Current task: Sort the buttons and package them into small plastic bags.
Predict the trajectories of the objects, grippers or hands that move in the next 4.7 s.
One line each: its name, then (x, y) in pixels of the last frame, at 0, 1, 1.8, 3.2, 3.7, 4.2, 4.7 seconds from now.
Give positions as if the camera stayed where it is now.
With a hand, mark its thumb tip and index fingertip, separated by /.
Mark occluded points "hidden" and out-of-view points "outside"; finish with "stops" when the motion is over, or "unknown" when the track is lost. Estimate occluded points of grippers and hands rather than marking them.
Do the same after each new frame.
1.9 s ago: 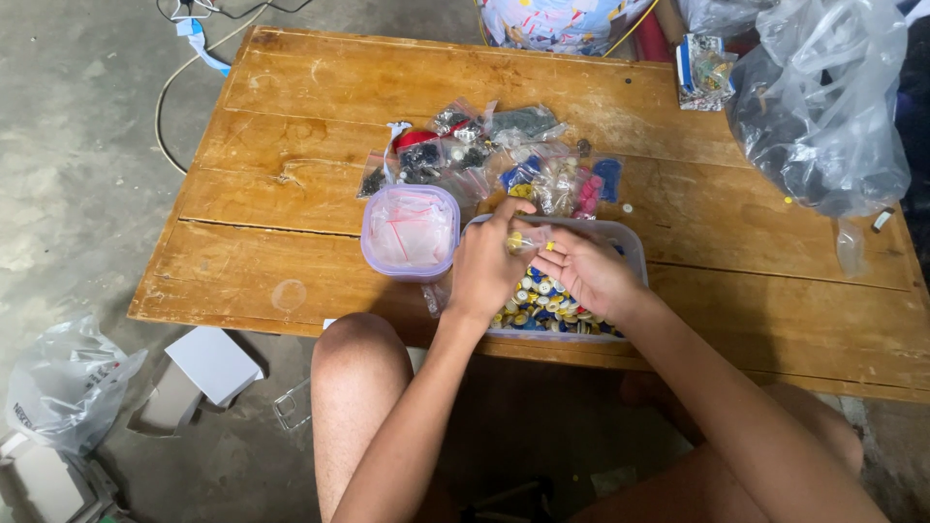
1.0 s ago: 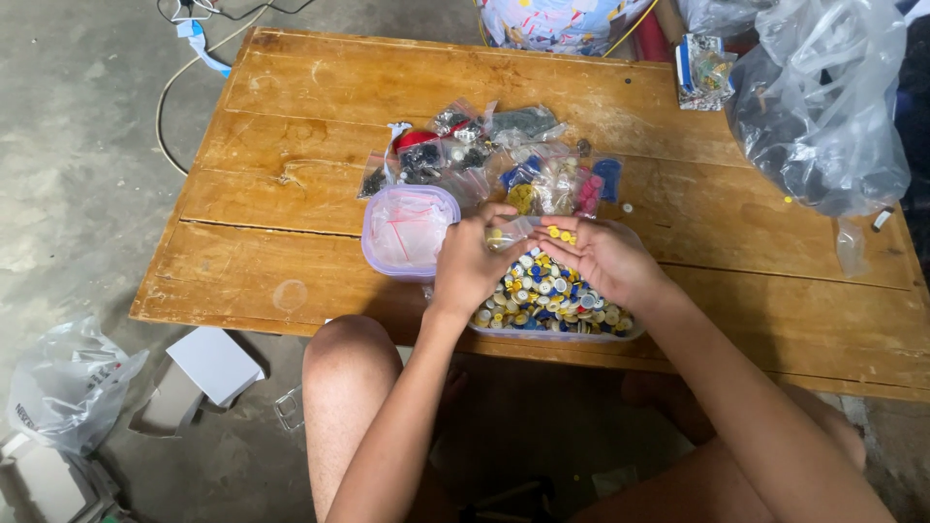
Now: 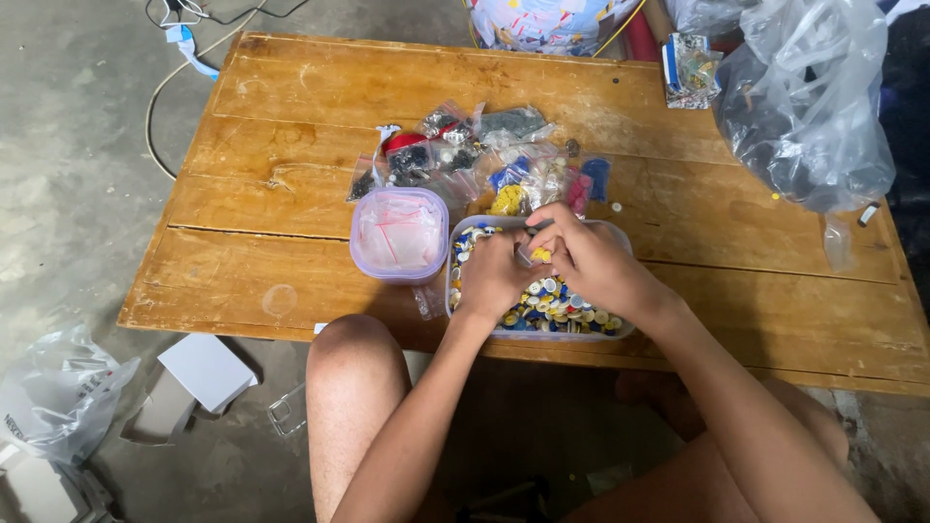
small clear zip bag of yellow buttons: (529, 250) (524, 245) (483, 203) (488, 222) (486, 226) (498, 235) (497, 236)
left hand: (554, 273)/(536, 261) (551, 248)/(547, 251) (502, 185)/(497, 181) (463, 172)/(499, 192) (467, 180)/(499, 195) (529, 232)/(504, 218) (525, 230)/(504, 215)
right hand: (557, 246)/(532, 219) (540, 232)/(531, 197) (532, 257)/(532, 250) (540, 250)/(535, 250) (550, 243)/(542, 227) (541, 240)/(536, 226) (551, 234)/(539, 226)

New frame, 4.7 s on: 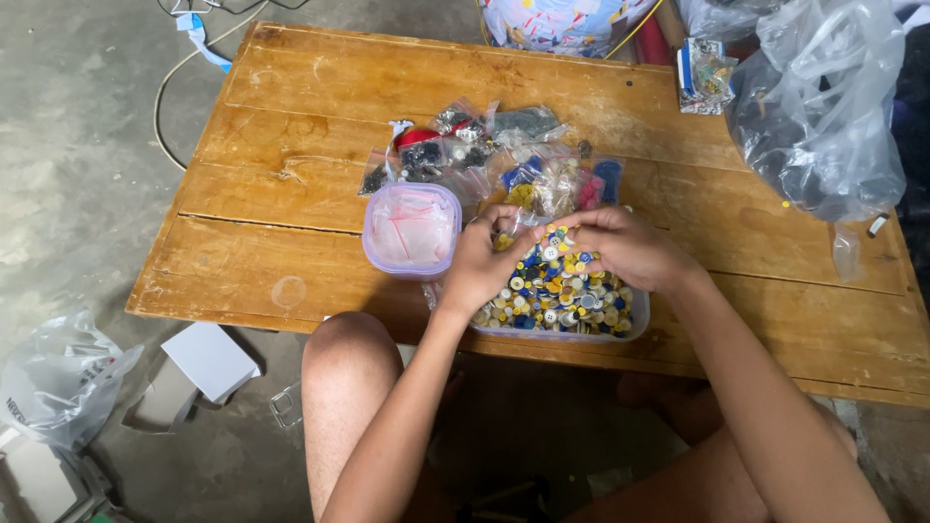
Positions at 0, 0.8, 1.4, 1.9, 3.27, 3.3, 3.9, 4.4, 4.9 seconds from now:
small clear zip bag of yellow buttons: (510, 234) (517, 234) (520, 234) (518, 243) (531, 242) (531, 242) (539, 241) (510, 238) (478, 227)
left hand: (540, 229)/(518, 213) (539, 235)/(524, 217) (539, 241)/(529, 224) (542, 249)/(534, 229) (556, 254)/(547, 233) (556, 255)/(547, 233) (563, 241)/(545, 221) (508, 187)/(515, 185) (458, 170)/(514, 192)
right hand: (565, 234)/(552, 225) (563, 233)/(549, 233) (564, 241)/(549, 234) (572, 235)/(559, 230) (586, 231)/(557, 197) (586, 231)/(557, 196) (564, 220)/(553, 194) (551, 258)/(551, 259) (534, 250)/(536, 250)

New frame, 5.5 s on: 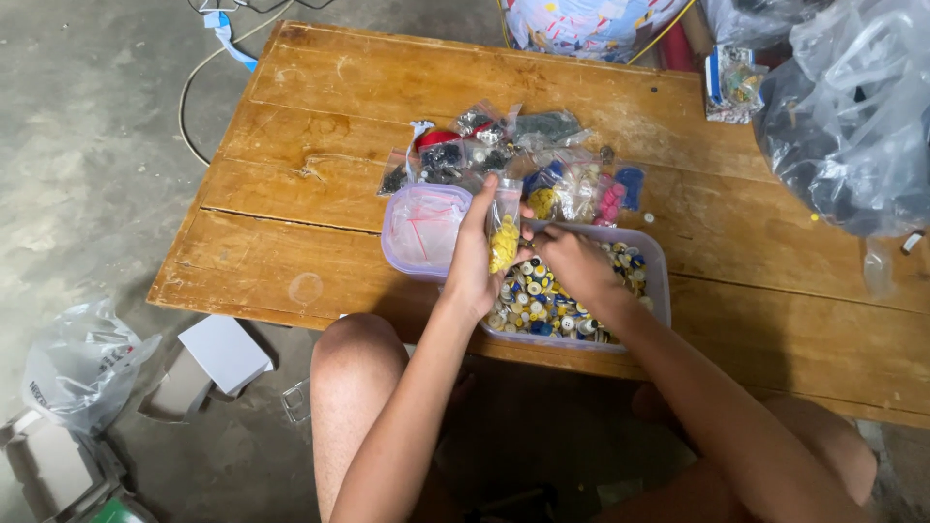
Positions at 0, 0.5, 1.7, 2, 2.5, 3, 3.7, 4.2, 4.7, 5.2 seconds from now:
small clear zip bag of yellow buttons: (504, 231) (521, 245) (514, 209) (520, 209) (514, 214) (521, 219) (514, 219) (518, 224) stops
left hand: (491, 179)/(524, 205) (516, 189)/(545, 214) (553, 233)/(536, 181) (548, 239)/(540, 176) (526, 197)/(535, 181) (532, 203)/(546, 198) (526, 193)/(535, 194) (508, 193)/(535, 197) (513, 193)/(538, 198) (518, 196)/(530, 194)
right hand: (545, 254)/(539, 250) (567, 221)/(561, 213) (555, 282)/(552, 271) (550, 295)/(550, 285) (564, 268)/(562, 275) (540, 284)/(541, 284) (535, 285)/(535, 274) (532, 283)/(534, 275) (538, 274)/(535, 257) (543, 258)/(536, 259)

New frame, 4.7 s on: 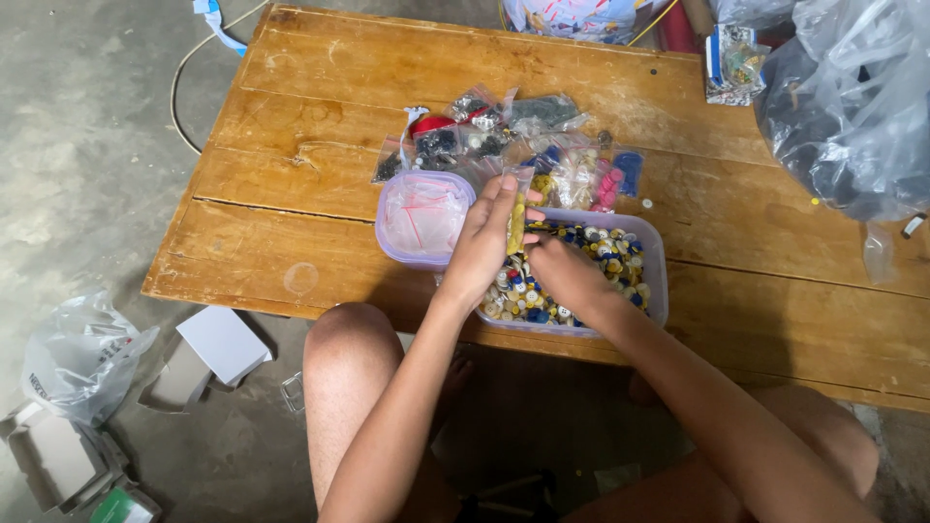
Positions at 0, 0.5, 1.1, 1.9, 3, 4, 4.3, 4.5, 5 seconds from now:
small clear zip bag of yellow buttons: (516, 214) (513, 213) (511, 210) (528, 211) (573, 229) (566, 214) (595, 196) (594, 195) (565, 208)
left hand: (508, 179)/(535, 184) (514, 182)/(527, 180) (526, 186)/(532, 181) (523, 179)/(542, 183) (582, 201)/(592, 185) (582, 232)/(561, 209) (595, 215)/(581, 184) (589, 215)/(579, 191) (558, 226)/(545, 200)
right hand: (536, 263)/(533, 245) (540, 246)/(534, 247) (527, 264)/(531, 272) (565, 215)/(556, 211) (591, 212)/(585, 216) (600, 206)/(600, 210) (626, 192)/(612, 191) (617, 191)/(612, 175) (596, 209)/(589, 205)

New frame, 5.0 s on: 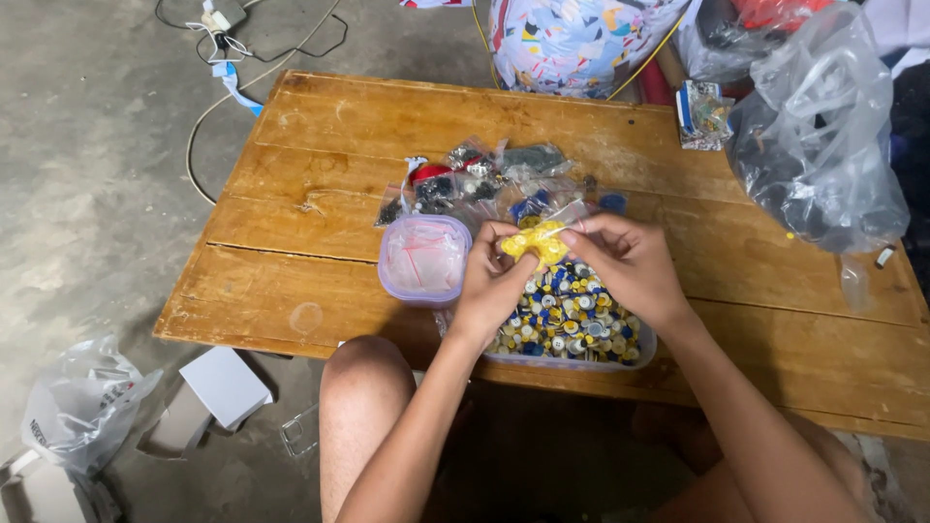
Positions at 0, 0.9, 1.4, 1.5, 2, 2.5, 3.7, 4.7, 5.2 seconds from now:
small clear zip bag of yellow buttons: (541, 238) (554, 268) (518, 251) (514, 253) (512, 245) (512, 248) (527, 250) (537, 268) (511, 247)
small yellow button: hidden hidden hidden hidden hidden (563, 262) (561, 238) hidden hidden
left hand: (536, 255)/(524, 232) (568, 286)/(560, 270) (547, 252)/(546, 242) (540, 246)/(542, 235) (495, 221)/(527, 228) (532, 238)/(531, 216) (543, 247)/(540, 225) (546, 256)/(553, 236) (528, 242)/(529, 228)
right hand: (566, 238)/(560, 235) (564, 246)/(561, 260) (583, 280)/(582, 281) (576, 287)/(574, 283) (580, 287)/(581, 291) (570, 266)/(563, 259) (574, 246)/(567, 232) (555, 254)/(546, 253) (588, 281)/(594, 274)

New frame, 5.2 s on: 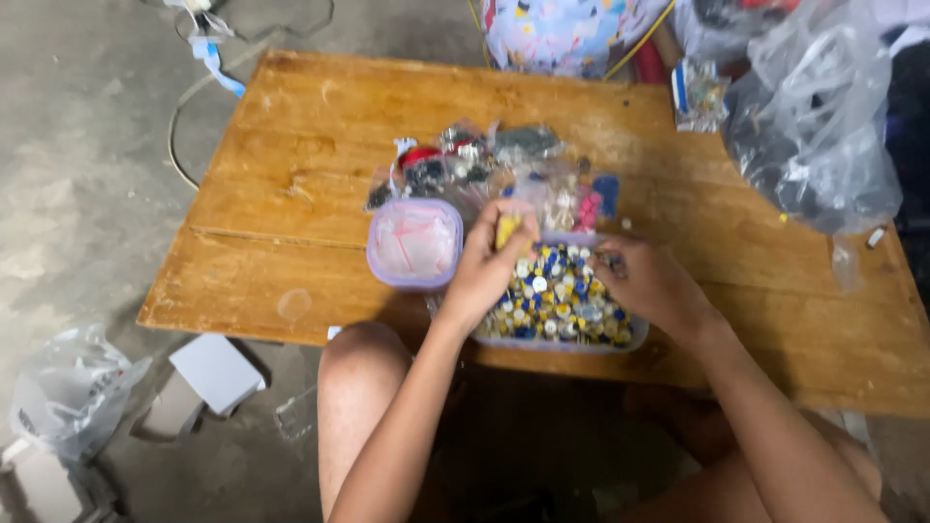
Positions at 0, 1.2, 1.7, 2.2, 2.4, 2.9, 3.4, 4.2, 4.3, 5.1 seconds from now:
left hand: (530, 223)/(531, 208) (508, 206)/(515, 196) (517, 199)/(525, 194) (515, 202)/(520, 198) (519, 202)/(524, 199) (530, 201)/(535, 200) (515, 200)/(523, 201) (549, 203)/(543, 200) (549, 202)/(542, 197) (546, 240)/(522, 224)
right hand: (592, 263)/(598, 255) (555, 299)/(560, 303) (566, 271)/(562, 271) (537, 289)/(538, 285) (542, 286)/(539, 277) (532, 285)/(536, 276) (533, 277)/(532, 264) (547, 265)/(544, 262) (545, 261)/(544, 256) (560, 243)/(556, 228)

